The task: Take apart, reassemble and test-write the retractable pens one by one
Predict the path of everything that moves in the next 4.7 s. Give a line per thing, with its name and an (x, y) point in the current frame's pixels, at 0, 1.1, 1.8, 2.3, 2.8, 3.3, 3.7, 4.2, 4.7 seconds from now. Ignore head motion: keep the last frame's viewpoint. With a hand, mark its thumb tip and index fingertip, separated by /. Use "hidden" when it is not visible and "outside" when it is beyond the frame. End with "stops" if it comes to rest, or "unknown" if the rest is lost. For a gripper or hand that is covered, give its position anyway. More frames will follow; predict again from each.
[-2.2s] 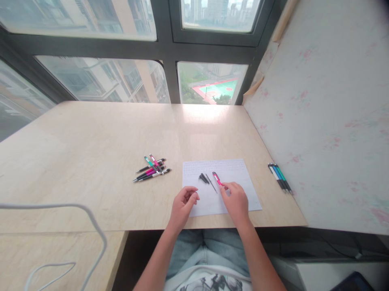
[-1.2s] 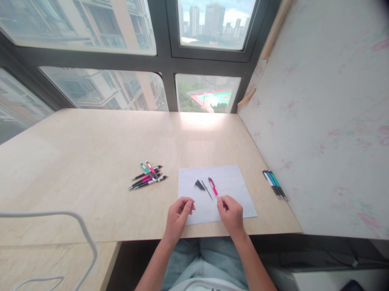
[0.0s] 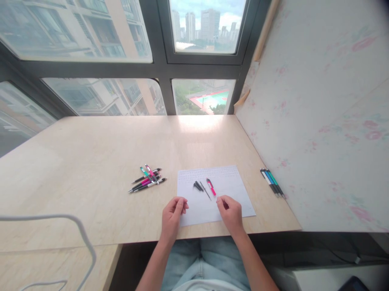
pink pen barrel: (211, 187) (212, 185) (180, 199) stops
right hand: (220, 199)/(219, 208) (217, 193)/(218, 195) (210, 195)/(205, 193) (208, 189)/(205, 189) (203, 194)/(201, 195) (194, 201)/(191, 203) (193, 200)/(190, 203) (191, 203)/(187, 198) (207, 197)/(204, 194)

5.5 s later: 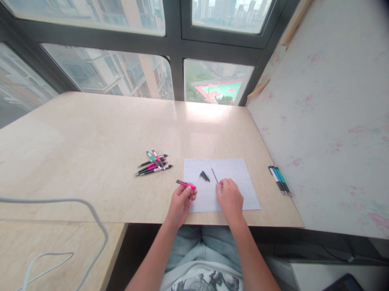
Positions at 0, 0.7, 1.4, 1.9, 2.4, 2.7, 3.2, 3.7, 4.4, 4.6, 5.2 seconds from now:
thin ink refill: (216, 178) (216, 177) (208, 189) (207, 192) (202, 194) (204, 192) (205, 192) (202, 191) (202, 189) stops
right hand: (220, 185)/(220, 187) (222, 185)/(220, 187) (221, 192)/(218, 192) (213, 192)/(211, 198) (208, 196)/(206, 202) (210, 195)/(209, 199) (211, 192)/(211, 202) (209, 194)/(205, 195) (212, 178)/(207, 175) (213, 178)/(208, 176) (217, 192)/(218, 192)

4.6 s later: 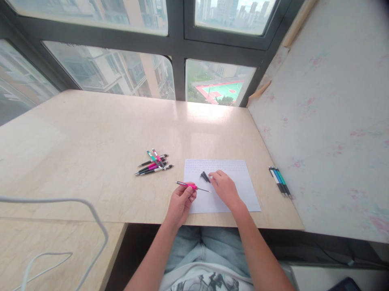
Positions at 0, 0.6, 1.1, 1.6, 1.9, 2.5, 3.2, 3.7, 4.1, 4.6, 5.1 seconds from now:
black pen front tube: (207, 177) (207, 177) (207, 177) (207, 177) (207, 177) (207, 177) (207, 175) (210, 176) (213, 178) (222, 192) (215, 192)
right hand: (213, 179)/(209, 177) (217, 193)/(219, 193) (208, 193)/(209, 192) (207, 193)/(206, 186) (209, 183)/(207, 180) (210, 182)/(208, 178) (207, 181)/(207, 178) (210, 182)/(208, 173) (216, 182)/(213, 178) (223, 195)/(219, 193) (217, 195)/(212, 192)

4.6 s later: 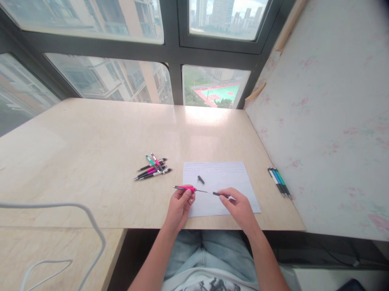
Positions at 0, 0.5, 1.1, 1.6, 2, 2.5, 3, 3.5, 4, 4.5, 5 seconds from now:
black pen front tube: (219, 194) (212, 194) (204, 192) stops
right hand: (221, 197)/(217, 195) (215, 197)/(211, 195) (207, 194)/(203, 195) (207, 194)/(203, 194) (208, 192)/(207, 200) (207, 195)/(203, 193) (207, 193)/(206, 200) (207, 192)/(210, 206) (207, 193)/(206, 201) (209, 192)/(209, 202) (209, 191)/(210, 205)

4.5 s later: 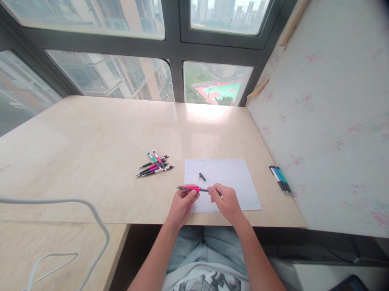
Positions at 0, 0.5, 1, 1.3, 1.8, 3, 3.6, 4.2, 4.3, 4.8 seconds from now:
black rubber pen grip: (203, 177) (203, 177) (203, 177) (203, 177) (203, 177) (205, 176) (222, 189) (216, 189) (216, 190) (210, 192)
right hand: (210, 189)/(210, 199) (210, 188)/(211, 201) (209, 190)/(208, 195) (209, 190)/(209, 201) (209, 191)/(207, 197) (209, 179)/(208, 179) (226, 192)/(224, 191) (222, 193)/(218, 192) (221, 192)/(217, 191) (213, 194)/(209, 192)

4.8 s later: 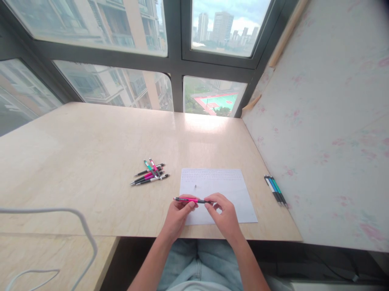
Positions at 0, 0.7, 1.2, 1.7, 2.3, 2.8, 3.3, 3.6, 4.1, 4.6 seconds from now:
pink pen barrel: (187, 200) (181, 197) (181, 196) (185, 198) (187, 200) (185, 199) (185, 198) (186, 198) (201, 199) (229, 190)
black rubber pen grip: (205, 202) (198, 197) (197, 197) (202, 201) (204, 203) (202, 202) (202, 202) (203, 204) (196, 221) (217, 202)
small silver pen tip cone: (195, 187) (195, 187) (197, 188) (210, 201) (211, 204) (209, 203) (210, 204) (209, 206) (193, 231) (210, 207)
left hand: (194, 203)/(196, 200) (188, 199)/(188, 195) (188, 198)/(188, 195) (193, 201)/(194, 199) (196, 205)/(196, 201) (193, 202)/(193, 199) (192, 201)/(192, 199) (193, 202)/(194, 200) (203, 211)/(202, 209) (194, 202)/(198, 202)
right hand: (208, 204)/(204, 203) (211, 193)/(207, 191) (200, 190)/(197, 193) (212, 203)/(209, 202) (213, 200)/(209, 207) (210, 204)/(208, 204) (213, 200)/(210, 209) (211, 204)/(211, 217) (201, 205)/(201, 207) (225, 194)/(231, 184)

